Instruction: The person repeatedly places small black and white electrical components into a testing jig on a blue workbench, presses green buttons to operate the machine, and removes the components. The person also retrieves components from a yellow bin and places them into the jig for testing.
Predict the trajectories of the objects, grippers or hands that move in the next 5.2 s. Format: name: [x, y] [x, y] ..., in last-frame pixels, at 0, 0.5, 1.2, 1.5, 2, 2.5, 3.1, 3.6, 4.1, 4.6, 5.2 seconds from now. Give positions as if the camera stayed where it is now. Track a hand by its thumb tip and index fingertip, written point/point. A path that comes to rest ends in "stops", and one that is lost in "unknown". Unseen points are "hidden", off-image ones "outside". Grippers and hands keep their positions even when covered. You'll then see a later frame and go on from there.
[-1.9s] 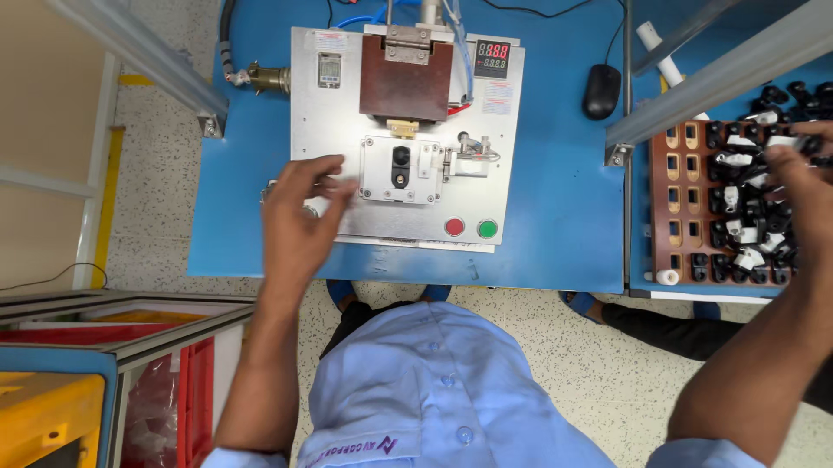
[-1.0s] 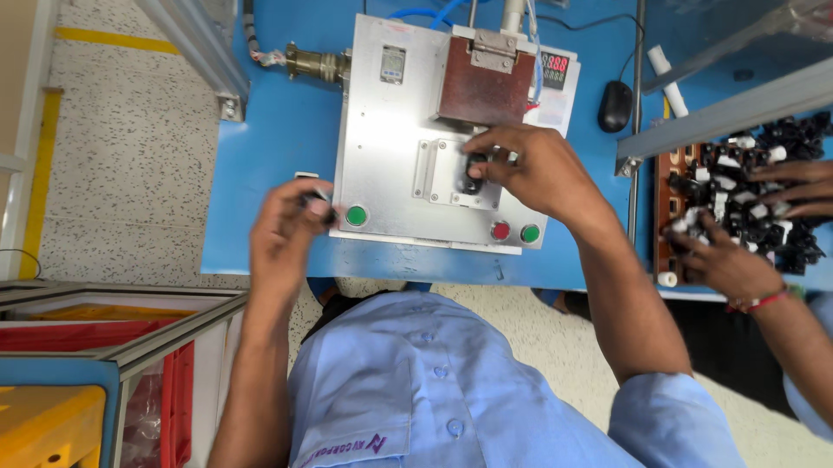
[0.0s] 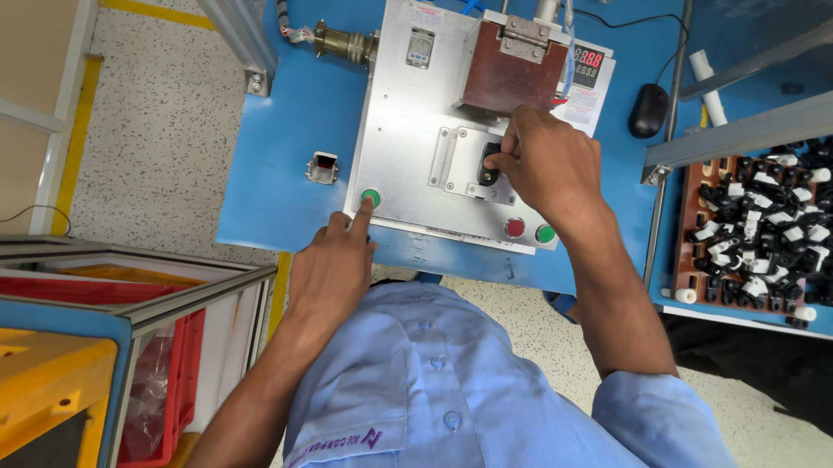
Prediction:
black and white electrical component: hidden hidden [388, 248] [363, 232] [339, 197] [321, 182] [310, 179] hidden hidden hidden hidden
black and white electrical component: [489, 164] [495, 162] [493, 164] [495, 165] [495, 157] [495, 157] [495, 157] [484, 153] [467, 156] [470, 153] [469, 160]
black and white electrical component: hidden hidden hidden hidden hidden hidden hidden [626, 211] [628, 233] [583, 210] [550, 228]
left hand: [376, 252]/[372, 205] [359, 222]/[370, 184] [396, 275]/[376, 251] [347, 241]/[354, 210] [353, 187]/[343, 174] [359, 190]/[347, 172] [342, 186]/[329, 165] [493, 151]/[492, 136] [478, 150]/[463, 118] [480, 147]/[460, 114] [358, 197]/[334, 169]
right hand: [490, 163]/[518, 154] [495, 160]/[520, 150] [491, 163]/[518, 156] [493, 165]/[520, 158] [507, 180]/[530, 184] [546, 217]/[532, 206] [539, 221]/[528, 211] [616, 218]/[651, 210] [638, 238]/[649, 231] [604, 212]/[600, 198] [533, 225]/[547, 214]

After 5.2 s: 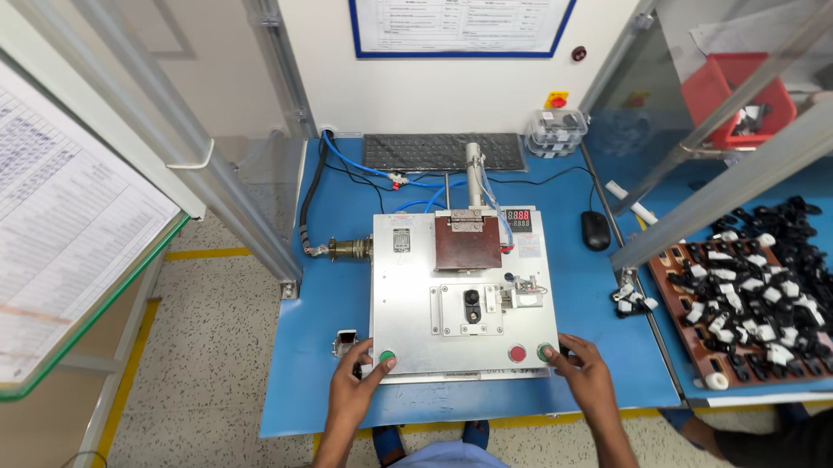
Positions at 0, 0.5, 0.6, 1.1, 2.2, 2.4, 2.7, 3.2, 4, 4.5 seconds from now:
black and white electrical component: hidden hidden hidden [363, 360] [362, 332] [375, 364] [406, 378] [370, 388] hidden hidden
black and white electrical component: [472, 306] [472, 306] [472, 306] [472, 306] [391, 305] [403, 336] [434, 344] [367, 362] [357, 362] [419, 310]
black and white electrical component: [565, 351] [564, 359] [563, 348] [564, 347] [481, 309] [478, 311] [478, 308] [480, 300] stops
left hand: [395, 363]/[371, 344] [391, 363]/[376, 344] [391, 365]/[377, 346] [395, 367]/[377, 344] [393, 311]/[383, 294] [415, 346]/[395, 335] [444, 363]/[417, 347] [350, 361]/[376, 337] [386, 358]/[377, 349] [450, 302]/[438, 288]
right hand: [546, 351]/[555, 339] [541, 361]/[551, 345] [541, 360]/[548, 344] [543, 362]/[549, 334] [480, 307]/[488, 282] [478, 305]/[492, 294] [482, 306]/[495, 299] [563, 342]/[574, 327] [538, 346]/[532, 348] [594, 317]/[595, 307]

